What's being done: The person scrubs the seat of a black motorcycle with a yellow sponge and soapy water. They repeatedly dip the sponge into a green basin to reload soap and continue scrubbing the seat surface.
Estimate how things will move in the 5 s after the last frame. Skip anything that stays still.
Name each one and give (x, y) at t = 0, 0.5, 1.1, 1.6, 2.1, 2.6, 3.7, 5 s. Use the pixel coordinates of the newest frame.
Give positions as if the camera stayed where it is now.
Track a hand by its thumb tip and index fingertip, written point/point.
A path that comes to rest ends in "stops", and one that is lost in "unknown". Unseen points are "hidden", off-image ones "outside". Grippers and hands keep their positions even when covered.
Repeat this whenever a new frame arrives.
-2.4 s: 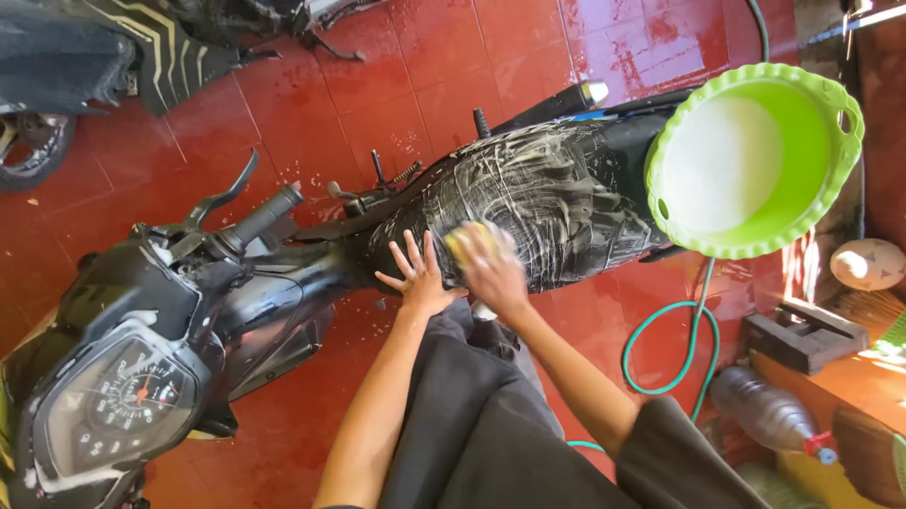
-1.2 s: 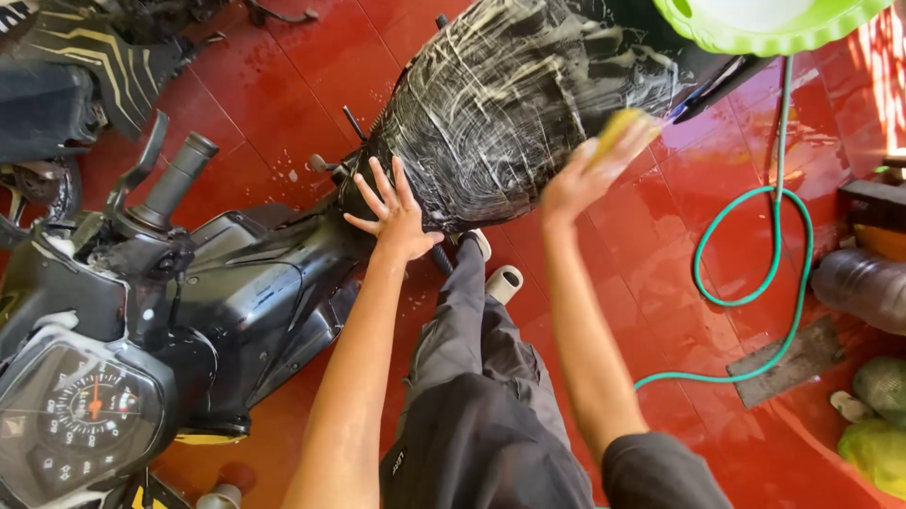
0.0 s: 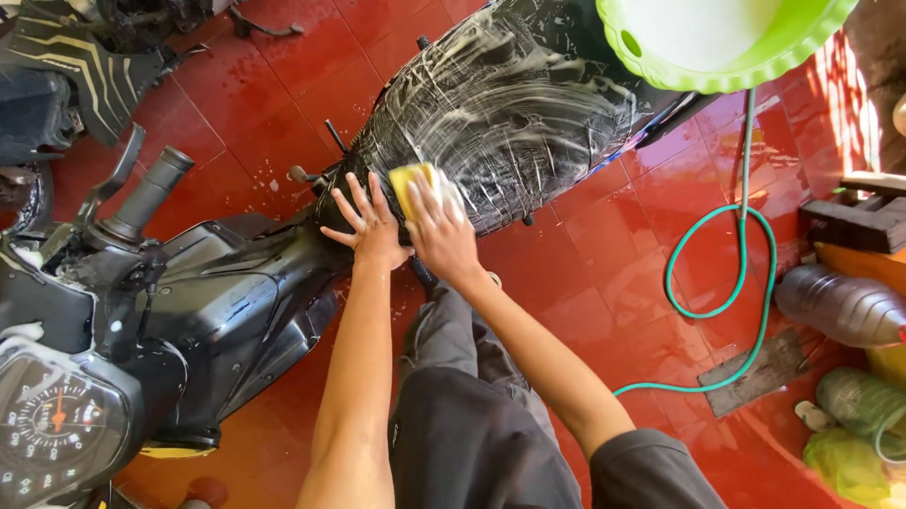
yellow sponge: (415, 188) (418, 129) (387, 162) (348, 183) (370, 173) (375, 187) hidden hidden
left hand: (411, 255)/(370, 176) (410, 257)/(375, 180) (421, 153)/(383, 139) (368, 166)/(358, 162) (402, 165)/(351, 141) (390, 175)/(369, 160) (320, 192)/(326, 187) (321, 198)/(334, 200)
right hand: (404, 222)/(405, 187) (414, 159)/(410, 140) (460, 147)/(452, 101) (465, 134)/(457, 83) (471, 129)/(466, 78) stops

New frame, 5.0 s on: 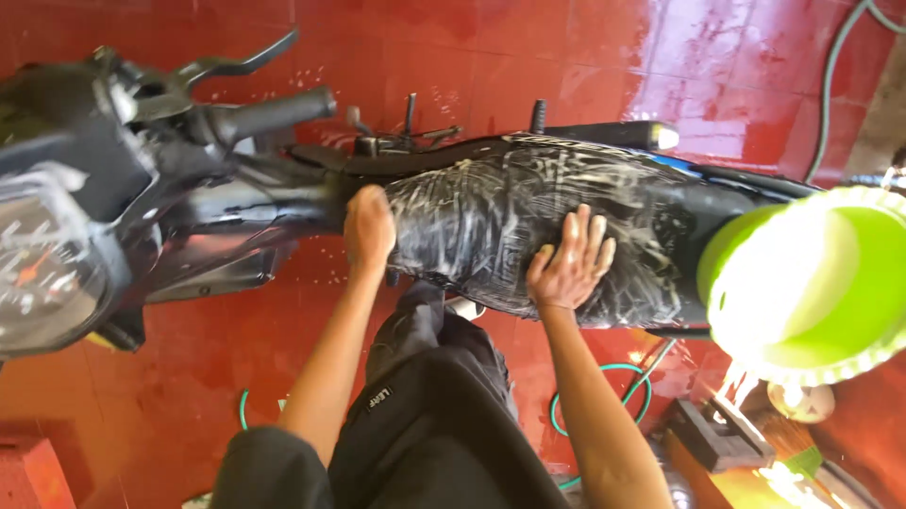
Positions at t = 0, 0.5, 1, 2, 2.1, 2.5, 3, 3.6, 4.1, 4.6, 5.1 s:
yellow sponge: hidden hidden (472, 182) (475, 221) (464, 184) (471, 224) (489, 222) (497, 199) (451, 223) (475, 238) (373, 254)
left hand: (372, 192)/(379, 198) (461, 180)/(462, 174) (540, 176)/(542, 159) (533, 201)/(524, 166) (521, 164)/(506, 162) (527, 202)/(516, 166) (541, 215)/(544, 185) (565, 196)/(572, 158) (513, 215)/(529, 180) (549, 242)/(542, 198) (422, 212)/(402, 198)

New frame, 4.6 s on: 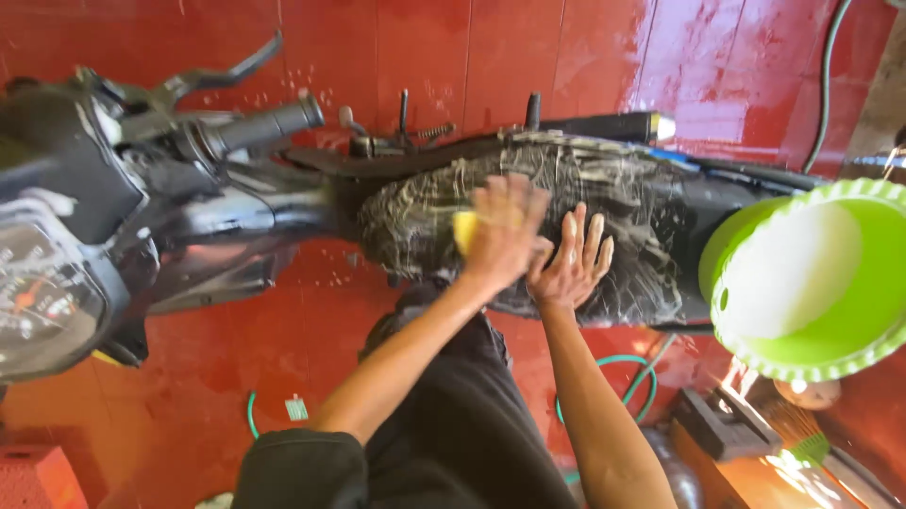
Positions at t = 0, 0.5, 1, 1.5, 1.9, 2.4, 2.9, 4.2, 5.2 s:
yellow sponge: (474, 230) (371, 247) (442, 298) (494, 336) (532, 365) (553, 368) (432, 399) (432, 289) (618, 293)
green plastic basin: (813, 280) (813, 280) (813, 280) (813, 280) (680, 275) (664, 287) (531, 285) (446, 270) (437, 220)
left hand: (550, 235)/(543, 191) (421, 204)/(401, 189) (395, 282)/(403, 275) (453, 291)/(468, 295) (512, 301)/(519, 294) (577, 315)/(562, 294) (456, 343)/(452, 320) (345, 319)/(339, 283) (514, 395)/(518, 373)
right hand: (549, 247)/(568, 213) (544, 246)/(567, 212) (537, 255)/(559, 223) (517, 307)/(518, 291) (648, 358)/(702, 345) (664, 357)/(721, 359) (572, 351)/(616, 339) (432, 281)/(456, 240) (596, 276)/(620, 258)

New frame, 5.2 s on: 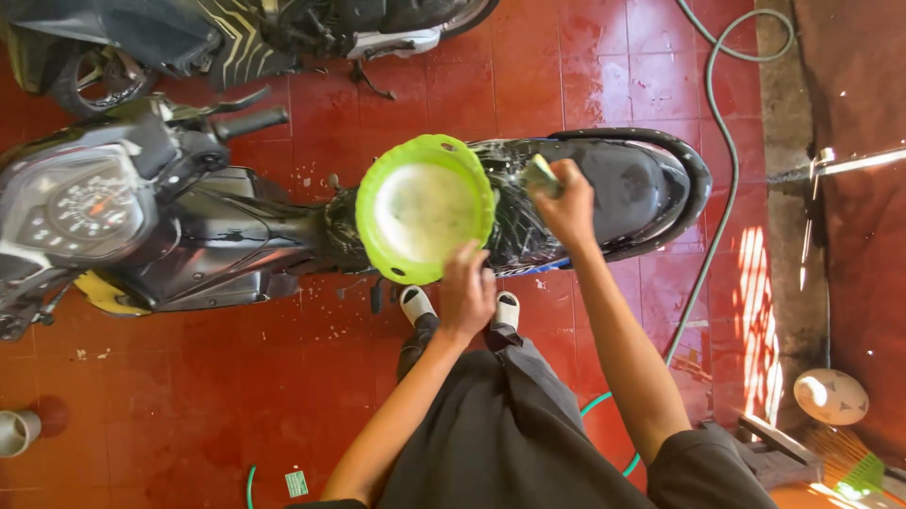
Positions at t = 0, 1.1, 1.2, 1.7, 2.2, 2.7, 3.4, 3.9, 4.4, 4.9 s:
yellow sponge: (541, 177) (598, 130) (621, 149) (628, 148) (648, 158) (606, 158) (527, 197) stops
green plastic basin: (425, 209) (425, 209) (425, 209) (425, 209) (425, 209) (425, 209) (415, 195) (449, 264) (494, 355) (542, 333)
left hand: (490, 269)/(488, 250) (557, 248)/(535, 188) (558, 248)/(536, 187) (561, 256)/(533, 196) (559, 252)/(528, 194) (519, 276)/(510, 256) (369, 226)/(351, 224) (384, 291)/(373, 272) (445, 352)/(443, 334) (501, 335)/(497, 320)
right hand: (533, 190)/(545, 172) (596, 128)/(589, 108) (616, 161)/(606, 137) (620, 153)/(612, 133) (637, 160)/(638, 139) (597, 160)/(600, 134) (456, 199)/(476, 183) (489, 305)/(517, 285) (520, 398)/(542, 391) (566, 363)/(583, 355)

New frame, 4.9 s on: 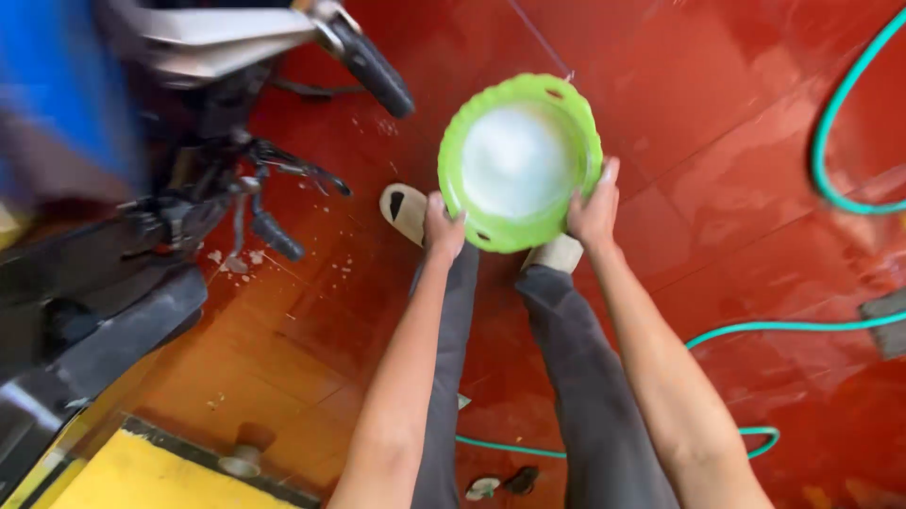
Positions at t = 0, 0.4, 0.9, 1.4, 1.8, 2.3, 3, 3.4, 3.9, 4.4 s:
yellow sponge: outside outside outside outside outside outside (105, 120) outside outside (32, 191)
green plastic basin: (520, 163) (494, 152) (475, 153) stops
left hand: (463, 213)/(445, 194) (452, 183)/(435, 165) (409, 281)/(420, 264) (114, 187)/(71, 159) (189, 158)/(87, 105) (174, 150)/(84, 105) (86, 177)/(56, 153) (110, 224)/(101, 208) (200, 287)/(201, 271) (221, 302)/(226, 286)
right hand: (578, 190)/(599, 158) (559, 143)/(563, 125) (562, 271)/(605, 228) (300, 114)/(264, 37) (195, 45)/(102, 14) outside (175, 145)/(123, 121) outside outside (54, 221)/outside

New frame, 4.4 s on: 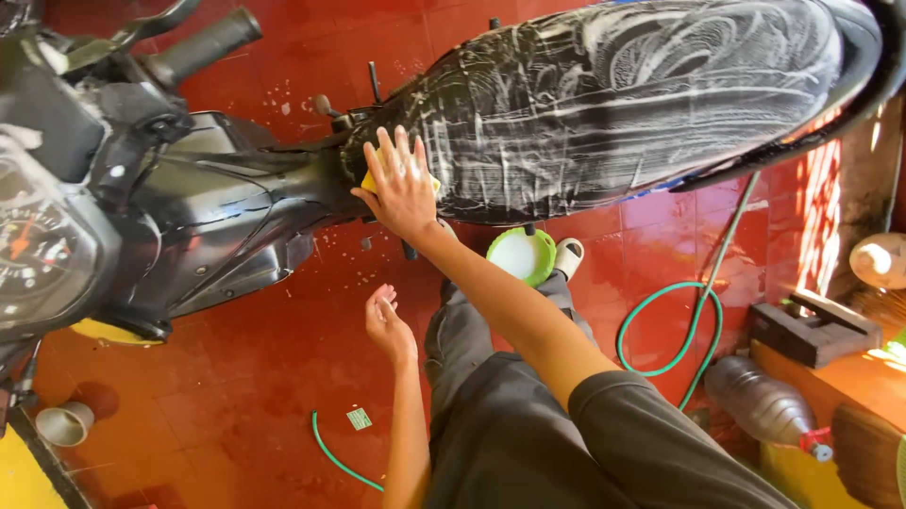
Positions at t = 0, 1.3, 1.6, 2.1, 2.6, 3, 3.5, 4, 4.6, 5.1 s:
yellow sponge: (396, 181) (669, 17) (418, 89) (321, 96) outside (371, 98) (354, 90) outside (332, 194) (816, 108)
left hand: (379, 298)/(385, 288) (414, 261)/(430, 251) (377, 276)/(391, 259) (331, 266)/(346, 249) (361, 198)/(371, 187) (337, 231)/(347, 219) (319, 226)/(326, 212) (322, 211)/(332, 204) (304, 240)/(307, 226) (378, 241)/(384, 229)
right hand: (347, 190)/(366, 143) (631, 40)/outside (389, 117)/(405, 84) (328, 126)/(306, 84) outside (371, 105)/(388, 114) (373, 113)/(360, 91) outside (327, 226)/(316, 196) (800, 105)/(838, 74)

